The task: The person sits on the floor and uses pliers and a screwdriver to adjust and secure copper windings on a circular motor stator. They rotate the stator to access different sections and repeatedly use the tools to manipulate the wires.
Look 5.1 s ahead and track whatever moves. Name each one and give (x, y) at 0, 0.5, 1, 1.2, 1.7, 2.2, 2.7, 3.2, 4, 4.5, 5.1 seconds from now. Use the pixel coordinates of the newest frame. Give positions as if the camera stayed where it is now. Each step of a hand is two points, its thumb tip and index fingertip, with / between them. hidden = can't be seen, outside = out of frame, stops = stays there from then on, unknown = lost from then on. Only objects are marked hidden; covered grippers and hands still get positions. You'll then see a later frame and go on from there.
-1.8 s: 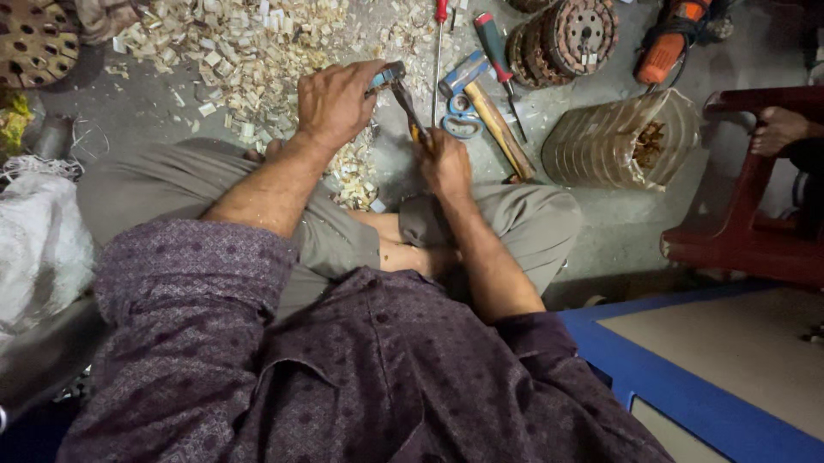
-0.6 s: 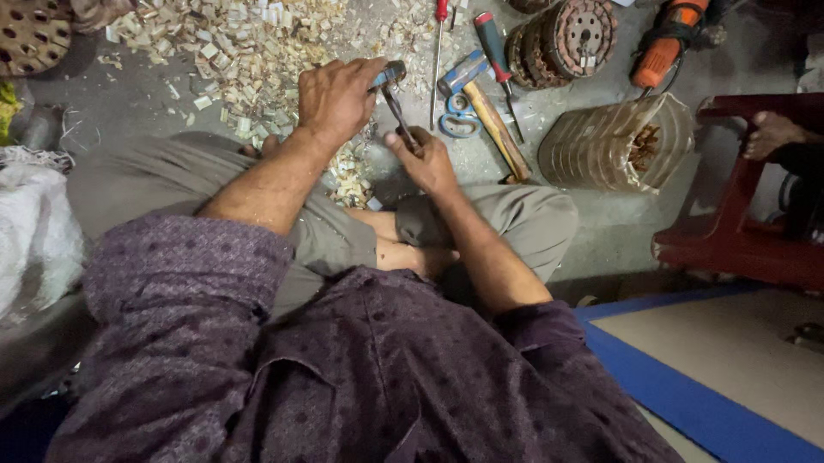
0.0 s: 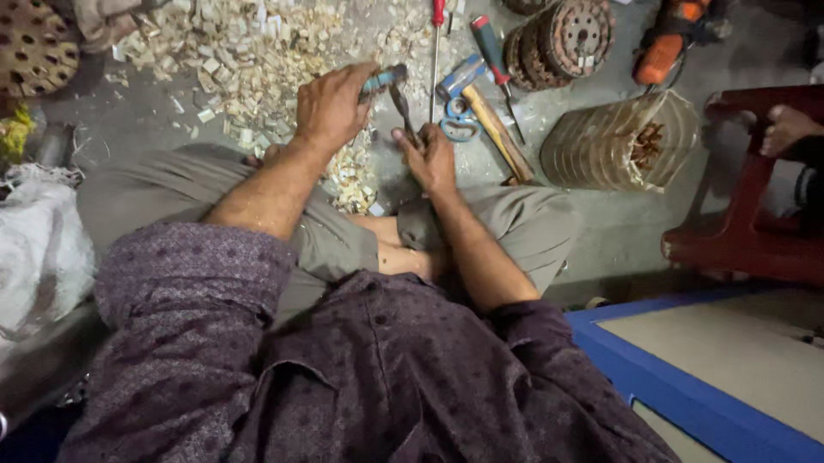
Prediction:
copper-wound circular stator: (384, 80) (383, 77) (383, 76) (382, 73) (385, 74) (385, 72) (380, 73) (381, 75) (383, 75) (382, 80) (359, 55)
yellow-handled pliers: (407, 122) (408, 129) (403, 125) (404, 121) (403, 124) (411, 122) (410, 133) (407, 131) (405, 125) (408, 126) (403, 160)
left hand: (368, 102)/(373, 61) (364, 104)/(374, 62) (360, 101)/(376, 59) (362, 102)/(374, 60) (364, 100)/(375, 59) (367, 95)/(374, 57) (366, 92)/(373, 56) (365, 95)/(376, 58) (362, 99)/(378, 59) (366, 100)/(370, 62) (349, 57)/(334, 41)
right hand: (396, 134)/(419, 145) (398, 150)/(396, 147) (402, 149)/(400, 134) (395, 138)/(404, 133) (383, 136)/(407, 148) (403, 138)/(426, 145) (406, 153)/(398, 143) (400, 150)/(397, 147) (389, 140)/(411, 145) (398, 140)/(423, 146) (403, 181)/(411, 161)

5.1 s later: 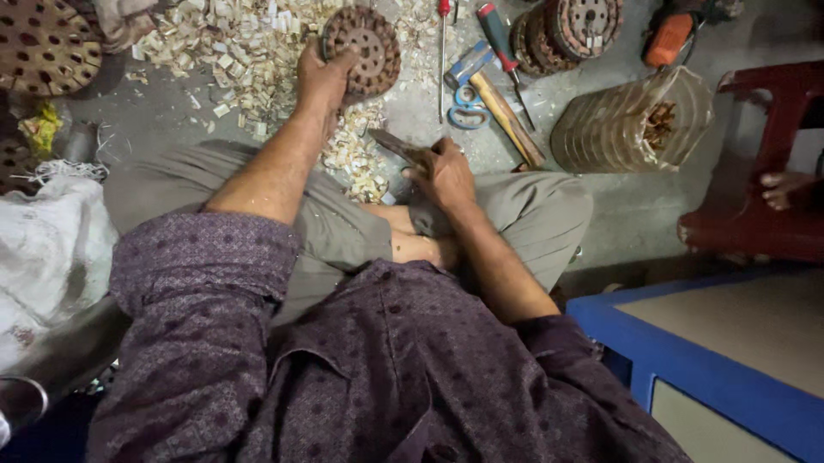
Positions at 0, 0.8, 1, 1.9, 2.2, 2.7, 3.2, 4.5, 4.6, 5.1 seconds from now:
copper-wound circular stator: (362, 51) (328, 30) (326, 32) (360, 54) (390, 56) (391, 59) (401, 68) (395, 62) (393, 66) (403, 67)
teal-handled needle-nose pliers: hidden hidden hidden (632, 220) (534, 176) (455, 153) (438, 156) (428, 168) (437, 171) (447, 155)
left hand: (352, 54)/(337, 39) (324, 28)/(322, 15) (324, 34)/(325, 13) (371, 72)/(355, 39) (396, 72)/(376, 38) (395, 71)/(377, 44) (403, 86)/(389, 53) (401, 83)/(384, 55) (399, 80)/(383, 53) (409, 88)/(394, 51)
right hand: (407, 174)/(415, 155) (624, 185)/(628, 179) (576, 206)/(573, 205) (633, 210)/(615, 218) (521, 177)/(512, 178) (447, 160)/(450, 169) (447, 156)/(446, 188) (437, 184)/(419, 195) (440, 184)/(426, 195) (442, 167)/(447, 190)

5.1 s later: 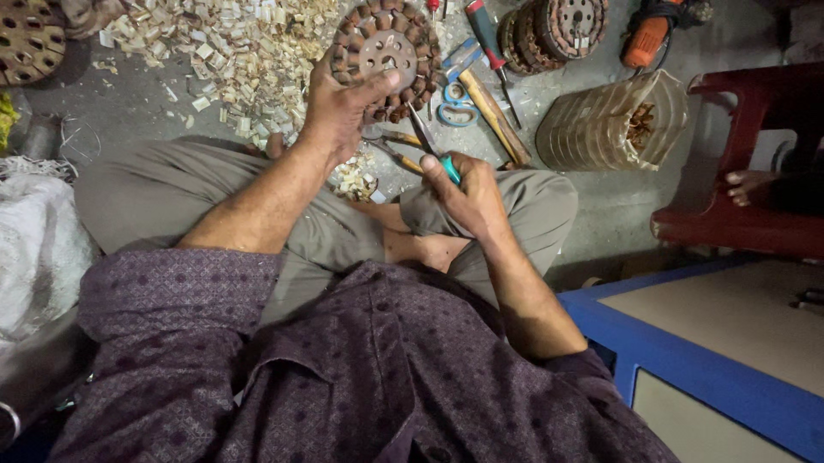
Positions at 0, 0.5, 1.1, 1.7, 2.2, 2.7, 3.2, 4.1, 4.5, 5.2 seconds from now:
copper-wound circular stator: (386, 59) (400, 73) (405, 57) (390, 65) (403, 84) (408, 100) (396, 66) (395, 75) (406, 85) (393, 74)
teal-handled needle-nose pliers: (434, 152) (425, 164) (435, 140) (445, 164) (445, 165) (432, 195) (407, 165) (434, 168) (431, 176) (420, 175)
left hand: (393, 82)/(376, 41) (400, 92)/(389, 54) (385, 82)/(393, 52) (397, 84)/(378, 44) (408, 101)/(396, 57) (408, 109)/(408, 68) (386, 79)/(390, 55) (401, 94)/(390, 50) (405, 101)/(399, 60) (394, 86)/(375, 51)
right hand: (428, 165)/(434, 188) (445, 163)/(441, 206) (449, 141)/(435, 188) (439, 180)/(435, 192) (436, 176)/(450, 197) (449, 182)/(445, 228) (423, 166)/(414, 201) (434, 170)/(431, 196) (447, 174)/(442, 212) (433, 175)/(409, 192)

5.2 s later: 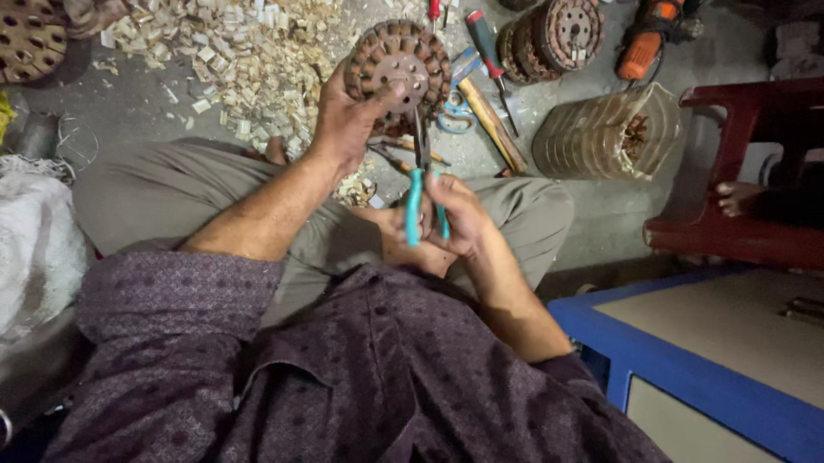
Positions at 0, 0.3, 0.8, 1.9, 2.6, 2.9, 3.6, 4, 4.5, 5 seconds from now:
copper-wound circular stator: (398, 77) (392, 66) (409, 86) (403, 71) (384, 58) (384, 55) (402, 79) (405, 67) (394, 62) (394, 69)
teal-handled needle-nose pliers: (422, 177) (448, 180) (453, 171) (429, 172) (397, 181) (440, 161) (433, 171) (429, 172) (425, 186) (418, 170)
left hand: (399, 89)/(380, 54) (392, 80)/(377, 47) (409, 98)/(402, 59) (400, 84)/(386, 53) (384, 66)/(375, 45) (385, 69)/(365, 41) (401, 90)/(389, 58) (399, 85)/(372, 55) (390, 73)/(371, 52) (396, 72)/(375, 47)
right hand: (435, 177)/(412, 194) (443, 193)/(435, 204) (448, 178)/(443, 202) (448, 177)/(432, 209) (402, 193)/(391, 204) (432, 176)/(430, 186) (434, 172)/(431, 206) (440, 187)/(429, 212) (448, 202)/(417, 217) (413, 181)/(419, 207)

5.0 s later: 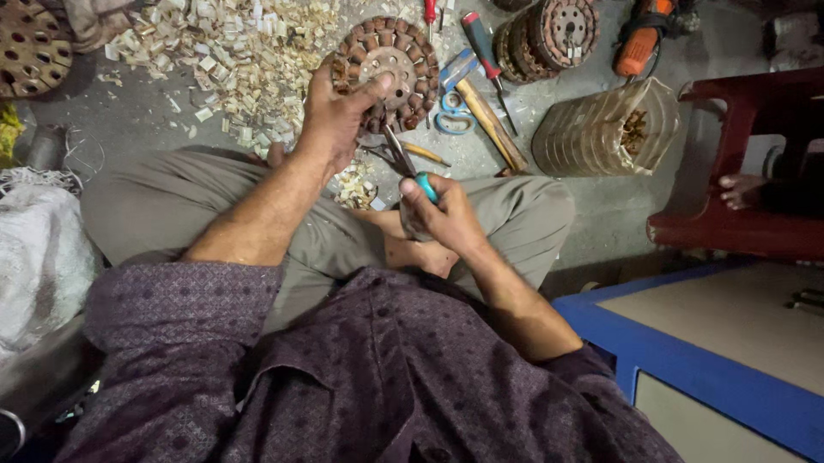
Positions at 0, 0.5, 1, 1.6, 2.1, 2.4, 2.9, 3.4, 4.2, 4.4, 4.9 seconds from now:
copper-wound circular stator: (385, 75) (359, 57) (375, 61) (397, 73) (385, 64) (387, 67) (381, 57) (375, 63) (393, 85) (406, 79) (385, 67)
teal-handled needle-nose pliers: (412, 174) (421, 176) (434, 158) (430, 171) (416, 190) (414, 176) (390, 165) (427, 162) (422, 177) (422, 182) (406, 176)
left hand: (387, 78)/(367, 53) (361, 65)/(342, 39) (380, 76)/(357, 45) (395, 93)/(380, 54) (383, 79)/(360, 50) (383, 82)/(369, 55) (375, 76)/(354, 50) (377, 79)/(357, 46) (395, 99)/(380, 60) (398, 98)/(389, 55) (384, 82)/(362, 59)
right hand: (407, 184)/(415, 210) (411, 191)/(400, 188) (432, 175)/(431, 185) (445, 174)/(442, 213) (430, 198)/(407, 212) (427, 180)/(413, 209) (392, 178)/(383, 199) (421, 173)/(414, 179) (442, 168)/(443, 213) (439, 185)/(429, 217) (427, 181)/(403, 204)

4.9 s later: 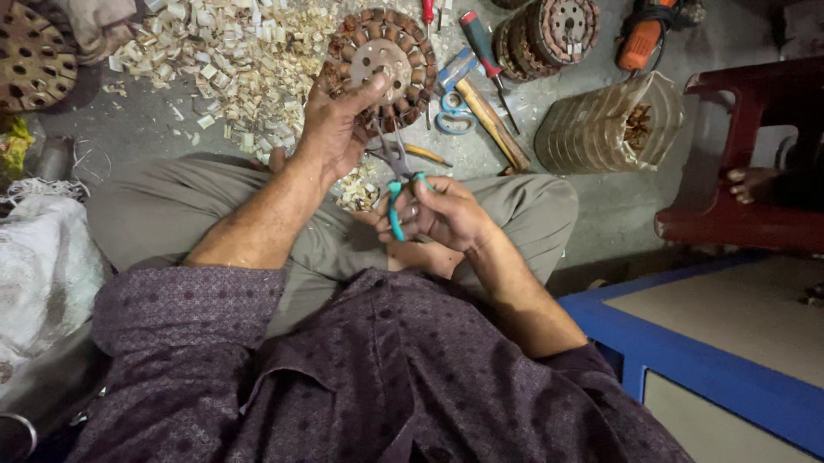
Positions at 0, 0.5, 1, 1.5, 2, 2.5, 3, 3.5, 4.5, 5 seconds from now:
copper-wound circular stator: (380, 69) (380, 67) (377, 70) (362, 58) (379, 66) (385, 84) (374, 72) (368, 69) (386, 93) (399, 61)
teal-handled needle-nose pliers: (403, 179) (406, 175) (401, 169) (424, 167) (429, 161) (424, 173) (419, 174) (447, 154) (430, 172) (425, 152)
left hand: (378, 85)/(357, 62) (376, 82)/(361, 59) (375, 82)/(357, 53) (364, 70)/(346, 49) (377, 83)/(346, 55) (383, 92)/(367, 60) (374, 82)/(360, 57) (368, 81)/(349, 52) (383, 104)/(365, 60) (345, 79)/(391, 60)
right hand: (424, 183)/(401, 207) (426, 177)/(406, 206) (395, 178)/(401, 202) (417, 184)/(413, 193) (432, 165)/(427, 189) (427, 174)/(429, 207) (432, 179)/(426, 207) (440, 171)/(452, 184) (439, 171)/(439, 206) (440, 154)/(432, 196)

